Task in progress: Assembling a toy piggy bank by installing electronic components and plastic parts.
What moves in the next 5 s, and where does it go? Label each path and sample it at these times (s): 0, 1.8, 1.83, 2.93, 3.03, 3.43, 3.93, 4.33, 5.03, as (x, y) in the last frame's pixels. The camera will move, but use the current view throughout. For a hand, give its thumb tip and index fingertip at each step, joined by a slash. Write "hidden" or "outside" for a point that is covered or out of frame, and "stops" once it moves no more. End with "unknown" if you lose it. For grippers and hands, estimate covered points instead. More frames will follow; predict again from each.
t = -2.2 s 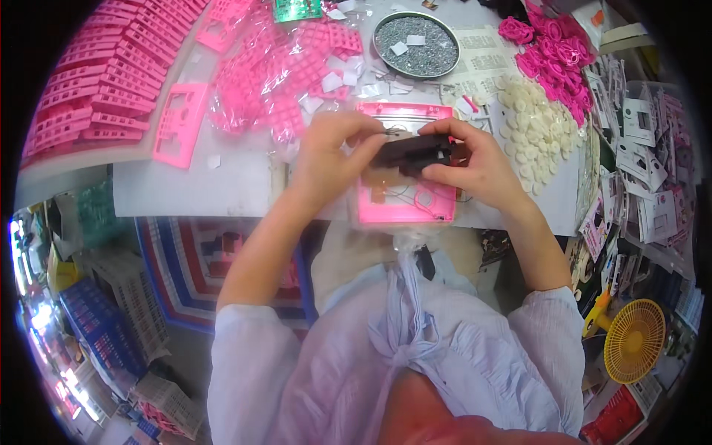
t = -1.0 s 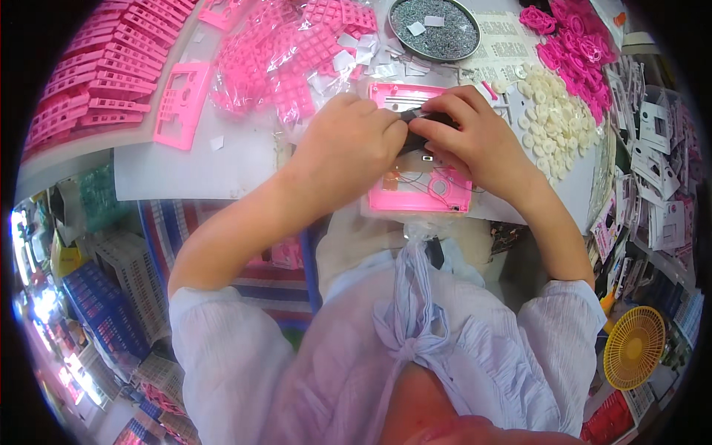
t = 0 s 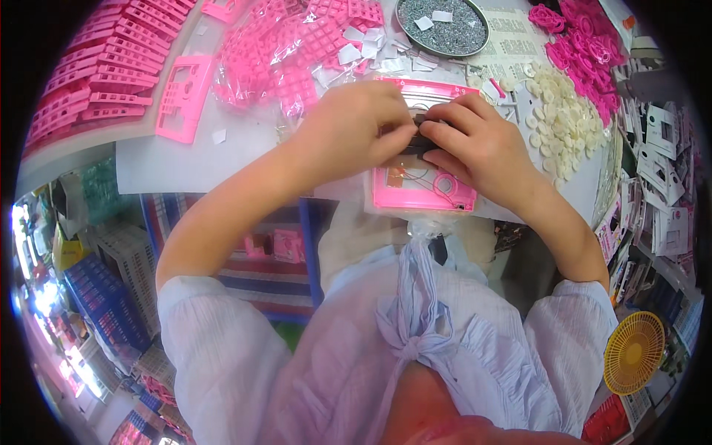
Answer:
black plastic roller mechanism: (421, 138) (439, 127) (439, 128) (410, 144) (410, 146) (416, 125) (434, 98) (425, 97) (425, 96)
grey electric screwdriver: hidden (625, 209) (624, 210) (550, 138) (553, 132) hidden hidden hidden (514, 5)
left hand: (408, 129)/(403, 120) (440, 166)/(443, 161) (442, 167)/(443, 161) (415, 165)/(410, 132) (416, 164)/(411, 132) (406, 144)/(391, 96) (417, 142)/(410, 90) (415, 138)/(411, 94) (478, 32)/(469, 22)
right hand: (434, 155)/(428, 130) (610, 243)/(609, 130) (602, 246)/(604, 133) (411, 139)/(423, 101) (401, 139)/(417, 106) (453, 145)/(436, 103) (455, 80)/(465, 88) (455, 112)/(449, 86) unknown

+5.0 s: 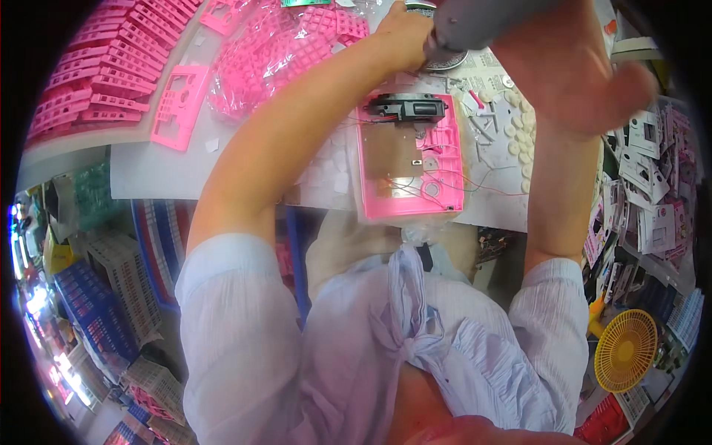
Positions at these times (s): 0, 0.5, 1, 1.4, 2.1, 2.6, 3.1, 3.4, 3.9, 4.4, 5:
black plastic roller mechanism: (407, 108) (407, 108) (407, 108) (407, 108) (407, 108) (428, 109) (232, 192) hidden hidden hidden hidden
pink panel with wired circuit board: (411, 156) (411, 156) (411, 156) (411, 156) (411, 156) (419, 161) (266, 235) hidden hidden hidden hidden
grey electric screwdriver: (484, 20) (559, 30) (593, 66) (602, 94) (594, 117) (539, 51) hidden hidden hidden (628, 54) (628, 54)
magenta plastic knob: hidden hidden hidden hidden hidden hidden hidden (514, 63) (438, 159) (430, 166) (430, 166)
left hand: (462, 47)/(454, 38) (443, 34)/(428, 30) (429, 34)/(420, 34) (454, 100)/(434, 96) (434, 127)/(428, 113) (421, 121)/(421, 98) (233, 217)/(233, 177) (278, 241)/(280, 204) (408, 213)/(424, 174) (194, 111)/(172, 86) (104, 145)/(94, 133)
right hand: (574, 5)/outside (509, 20)/outside (533, 53)/(536, 23) (565, 85)/(546, 33) (520, 99)/(514, 56) (442, 61)/(449, 57) (539, 51)/(539, 44) (519, 59)/(519, 55) (440, 155)/(441, 145) (490, 162)/(488, 144) (607, 207)/(616, 197)

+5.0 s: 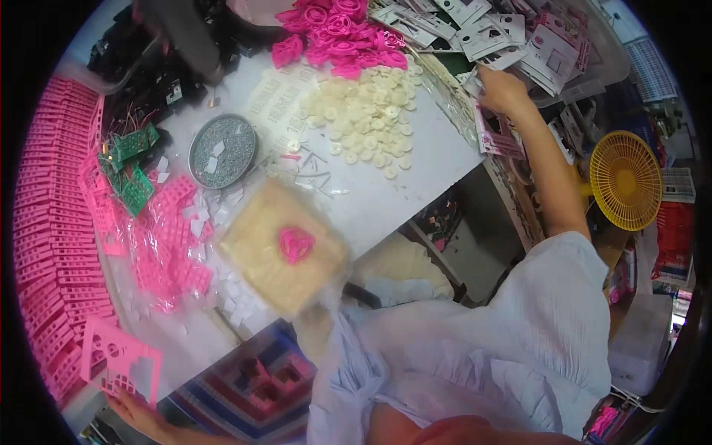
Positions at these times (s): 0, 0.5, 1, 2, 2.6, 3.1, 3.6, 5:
pink panel with keypad grid: (122, 358) (165, 279) (254, 214) (222, 247) (225, 253) (229, 261) (204, 260) (274, 249)
printed cartoon faceplate card: hidden hidden (275, 232) (227, 267) (231, 271) (233, 272) (211, 268) hidden
left hand: (118, 384)/(106, 379) (154, 326)/(129, 306) (213, 244)/(232, 211) (230, 274)/(174, 267) (240, 277)/(184, 270) (175, 278)/(184, 257) (156, 295)/(167, 273) (269, 280)/(271, 255)
right hand: (481, 93)/(480, 76) (471, 60)/(472, 56) (264, 166)/(241, 139) (239, 267)/(224, 220) (250, 271)/(224, 220) (270, 280)/(227, 225) (288, 276)/(253, 231) (308, 218)/(267, 208)

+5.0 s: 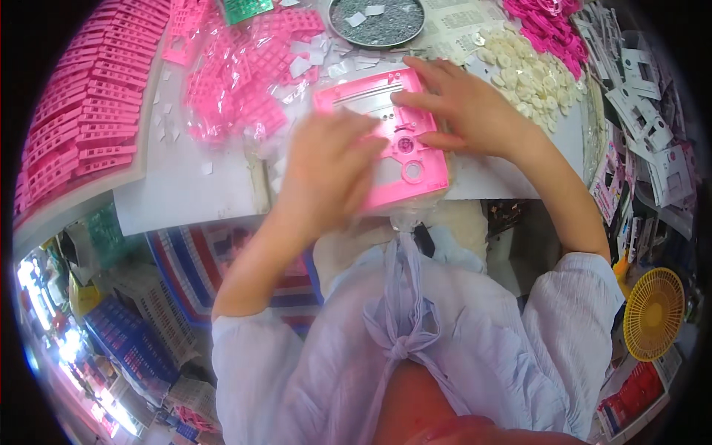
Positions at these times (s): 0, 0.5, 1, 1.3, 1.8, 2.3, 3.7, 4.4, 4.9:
grey electric screwdriver: hidden hidden hidden hidden hidden hidden (544, 124) (500, 119) (565, 34)
left hand: (356, 165)/(381, 143) (380, 180)/(394, 158) (375, 139)/(378, 125) (377, 148)/(378, 134) (377, 148)/(379, 133) (386, 23)/(383, 25) (402, 164)/(403, 155) (397, 175)/(399, 168) (269, 72)/(262, 50)
right hand: (428, 134)/(398, 96) (490, 58)/(489, 52) (412, 143)/(411, 130) (408, 146)/(404, 135) (412, 139)/(415, 130) (422, 112)/(429, 91) (460, 146)/(433, 75) (397, 144)/(405, 125) (504, 46)/(475, 11)

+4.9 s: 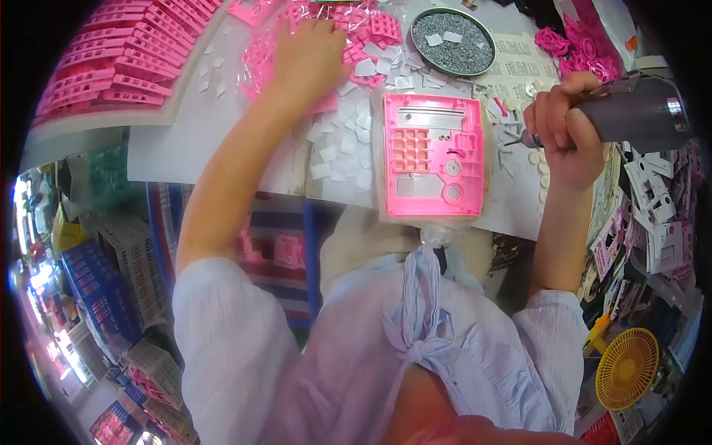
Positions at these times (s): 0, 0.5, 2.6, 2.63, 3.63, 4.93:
grey electric screwdriver: (617, 117) (626, 85) (617, 64) stops
brown circuit board with wires: hidden hidden outside outside (401, 123) (355, 102)
left hand: (338, 58)/(338, 35) (338, 49)/(340, 31) outside outside (387, 162)/(399, 139) (325, 111)/(368, 84)
right hand: (574, 114)/(562, 80) (593, 89)/(620, 74) (402, 213)/(394, 146) (403, 210)/(395, 147) (429, 122)/(420, 106) (411, 139)/(401, 130)

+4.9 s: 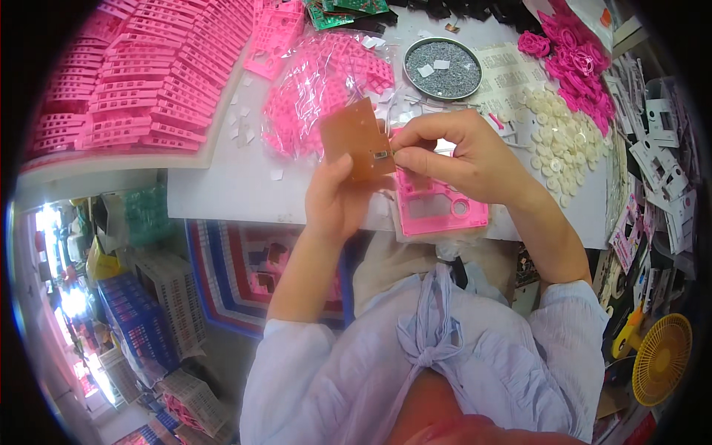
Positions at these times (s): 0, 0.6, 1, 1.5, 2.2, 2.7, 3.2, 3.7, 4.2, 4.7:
brown circuit board with wires: (356, 141) (374, 155) (441, 265) (492, 229) (502, 291) (427, 172) (425, 174) (421, 175) stops
left hand: (334, 152)/(367, 124) (373, 176)/(388, 159) (414, 277)/(423, 266) (422, 243)/(424, 170) (424, 247)/(433, 171) (356, 194)/(370, 161) (370, 197)/(392, 179) (399, 208)/(413, 191) (397, 217)/(414, 192) (397, 222)/(411, 196)
right hand: (403, 166)/(395, 160) (425, 142)/(424, 156) (493, 267)/(486, 240) (509, 212)/(500, 201) (511, 266)/(487, 237) (431, 157)/(419, 144) (423, 157)/(412, 141) (431, 157)/(420, 125) (435, 214)/(427, 177) (439, 189)/(430, 158)

